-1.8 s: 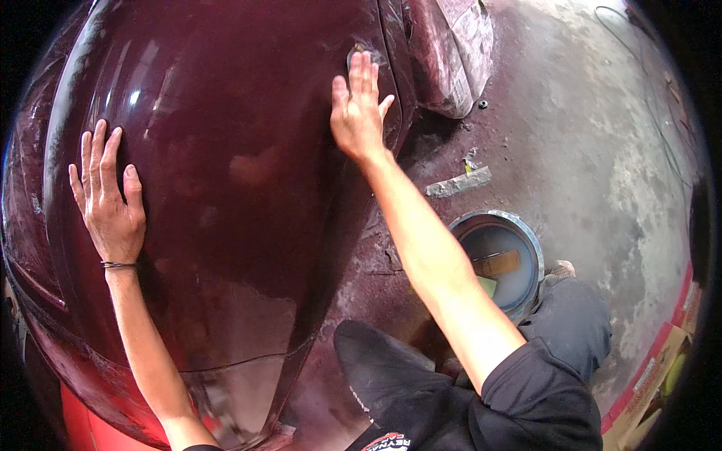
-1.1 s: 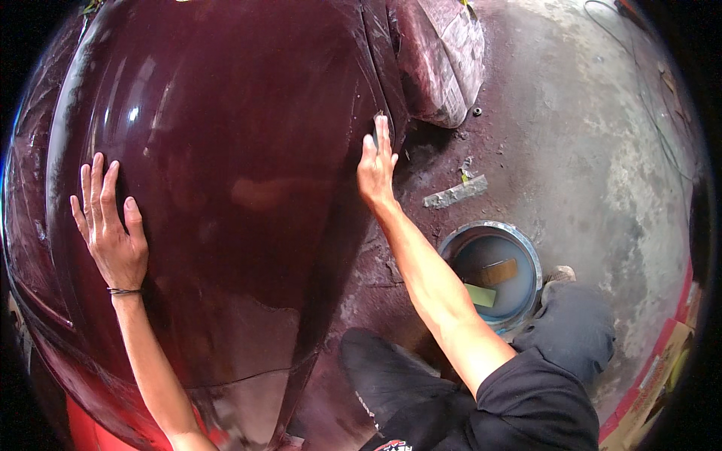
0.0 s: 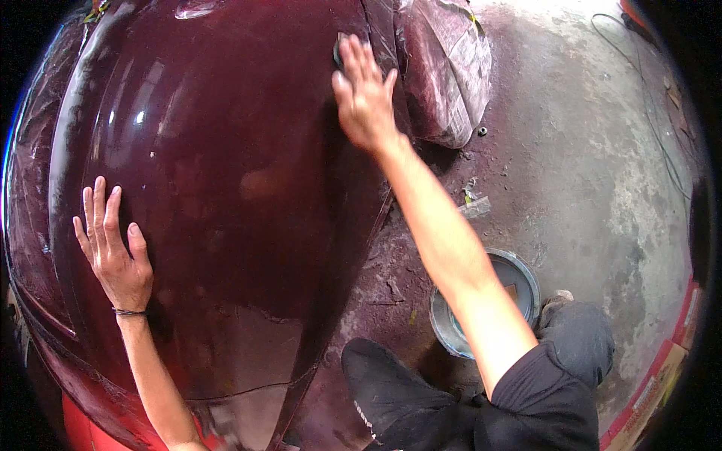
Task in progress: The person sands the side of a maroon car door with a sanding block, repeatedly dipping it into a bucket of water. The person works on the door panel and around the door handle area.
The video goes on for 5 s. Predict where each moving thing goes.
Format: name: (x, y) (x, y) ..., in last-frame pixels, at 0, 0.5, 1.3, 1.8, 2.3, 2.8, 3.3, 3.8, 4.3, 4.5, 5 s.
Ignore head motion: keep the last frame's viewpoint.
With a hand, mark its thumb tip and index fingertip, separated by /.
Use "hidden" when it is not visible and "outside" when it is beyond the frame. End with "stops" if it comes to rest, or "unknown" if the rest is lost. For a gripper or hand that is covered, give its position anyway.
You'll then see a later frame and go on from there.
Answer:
dark sanding block: (347, 52) (338, 19) (311, 23) (317, 37) (313, 63) (315, 72) (332, 76) (345, 97) (348, 77) (367, 124) (356, 108)
right hand: (337, 80)/(346, 43) (333, 43)/(336, 10) (304, 54)/(311, 15) (310, 67)/(319, 28) (308, 99)/(310, 60) (304, 105)/(316, 64) (318, 104)/(336, 67) (330, 124)/(350, 89) (332, 101)/(352, 68) (348, 147)/(364, 114) (347, 137)/(352, 100)

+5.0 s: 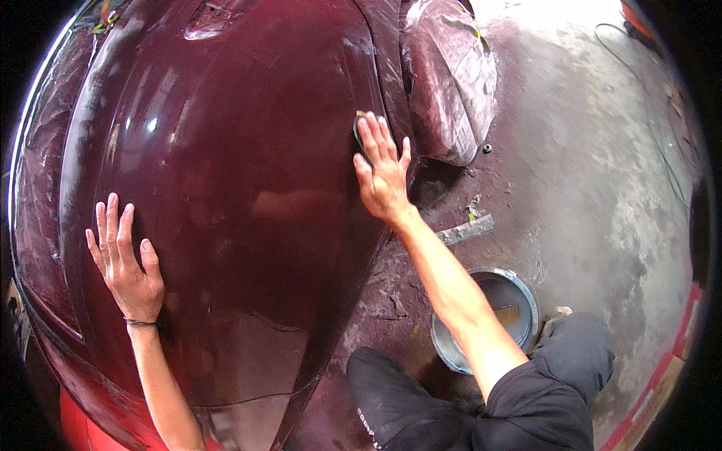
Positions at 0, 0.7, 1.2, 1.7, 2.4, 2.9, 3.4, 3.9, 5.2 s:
dark sanding block: (365, 130) (339, 21) (379, 68) (507, 287) (235, 114) (175, 32) (275, 8) (292, 21) (353, 113)
left hand: (135, 240)/(127, 201) (137, 236)/(128, 197) (142, 236)/(132, 201) (144, 239)/(126, 211) (103, 248)/(92, 224) (159, 316)/(130, 292) (155, 310)/(134, 286) (156, 312)/(133, 287) (160, 265)/(145, 226)
right hand: (356, 159)/(361, 122) (324, 51)/(336, 19) (370, 67)/(370, 36) (492, 303)/(497, 284) (224, 156)/(233, 104) (167, 72)/(161, 41) (257, 43)/(251, 10) (285, 47)/(282, 13) (346, 143)/(346, 106)

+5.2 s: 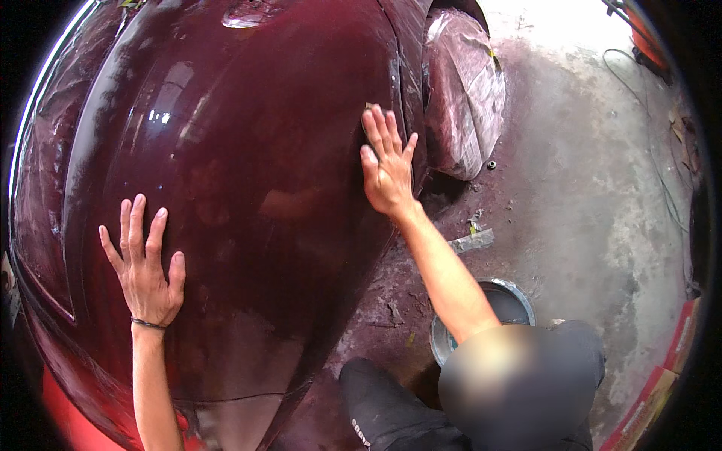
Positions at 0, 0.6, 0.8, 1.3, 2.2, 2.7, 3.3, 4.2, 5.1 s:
dark sanding block: (373, 121) (378, 72) (377, 109) (398, 147) (381, 140) (373, 111) (369, 77) hidden (355, 94)
right hand: (364, 149)/(367, 113) (371, 97)/(376, 61) (364, 136)/(376, 102) (384, 160)/(397, 132) (364, 161)/(383, 130) (348, 136)/(372, 102) (352, 89)/(367, 60) (346, 78)/(354, 46) (340, 124)/(347, 86)

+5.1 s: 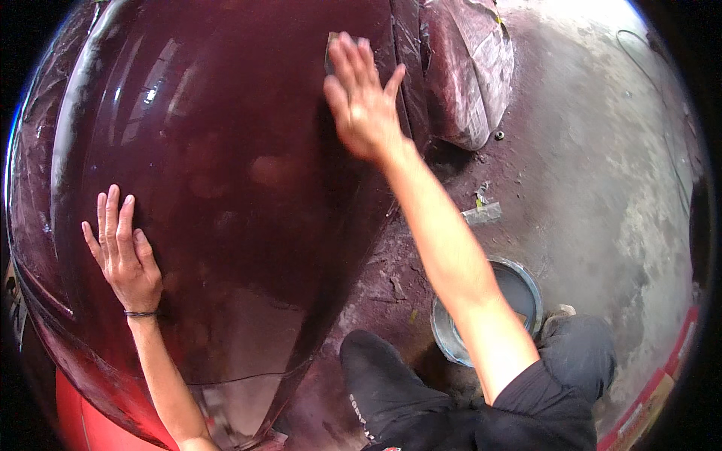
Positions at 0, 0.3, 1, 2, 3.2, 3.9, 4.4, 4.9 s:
dark sanding block: (343, 54) (375, 114) (373, 18) (309, 54) (254, 195) (327, 136) (351, 123) (361, 105)
left hand: (129, 231)/(128, 193) (128, 233)/(128, 195) (132, 231)/(131, 193) (134, 224)/(134, 188) (141, 255)/(141, 226) (142, 303)/(136, 276) (141, 304)/(133, 276) unknown
right hand: (327, 88)/(333, 46) (355, 133)/(364, 96) (360, 40)/(365, 7) (289, 100)/(292, 55) (257, 242)/(242, 209) (307, 181)/(321, 138) (326, 162)/(343, 122) (325, 141)/(345, 102)

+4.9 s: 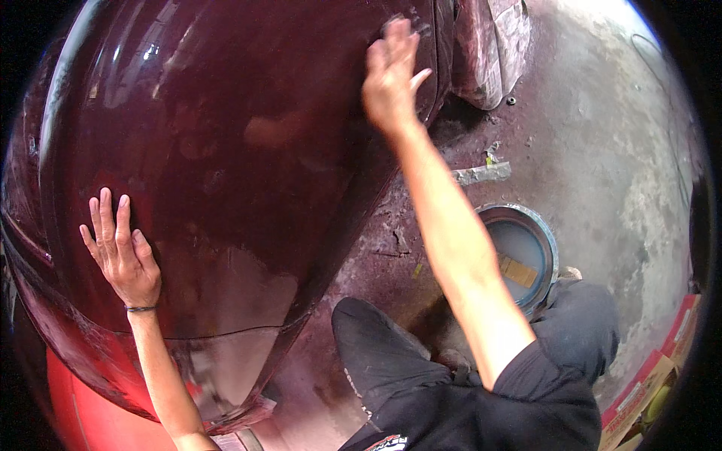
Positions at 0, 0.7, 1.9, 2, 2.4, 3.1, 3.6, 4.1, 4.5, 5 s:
dark sanding block: (395, 35) (326, 168) (404, 37) (426, 88) (415, 79) (398, 93) (410, 112) (427, 112) (384, 194) (518, 239)
right hand: (354, 65)/(377, 32) (311, 185)/(321, 144) (395, 47)/(413, 28) (409, 84)/(425, 66) (411, 81)/(426, 62) (379, 108)/(405, 85) (396, 115)/(417, 99) (409, 113)/(425, 101) (379, 200)/(381, 176) (506, 248)/(507, 234)

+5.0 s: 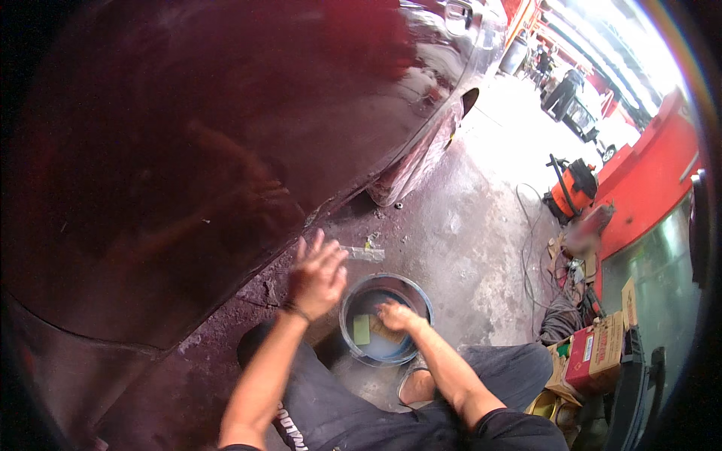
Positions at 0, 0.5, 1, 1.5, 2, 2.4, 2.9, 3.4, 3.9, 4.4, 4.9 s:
dark sanding block: (386, 309) (396, 313) (220, 6) outside outside outside (385, 1) (358, 36) (348, 138) (405, 299) (422, 260)
blue-gray water bucket: (386, 319) (383, 318) (382, 321) (395, 328) (366, 310) (383, 306) (378, 312) (375, 313) (379, 317) (417, 290) (433, 259)
left hand: (338, 270)/(337, 250) (351, 297)/(344, 290) (354, 297)/(346, 297) (366, 304)/(357, 302) (353, 296)/(345, 293) (358, 300)/(350, 295) (349, 294)/(343, 293) (345, 297)/(339, 296) (345, 296)/(338, 295) (377, 279)/(367, 279) (395, 263)/(384, 266)
right hand: (376, 314)/(374, 305) (394, 297)/(388, 301) (186, 103)/(214, 4) (394, 8)/outside (354, 9)/outside (391, 6)/outside (361, 12)/outside (350, 44)/(376, 12) (345, 162)/(345, 117) (395, 298)/(399, 293) (418, 257)/(418, 260)

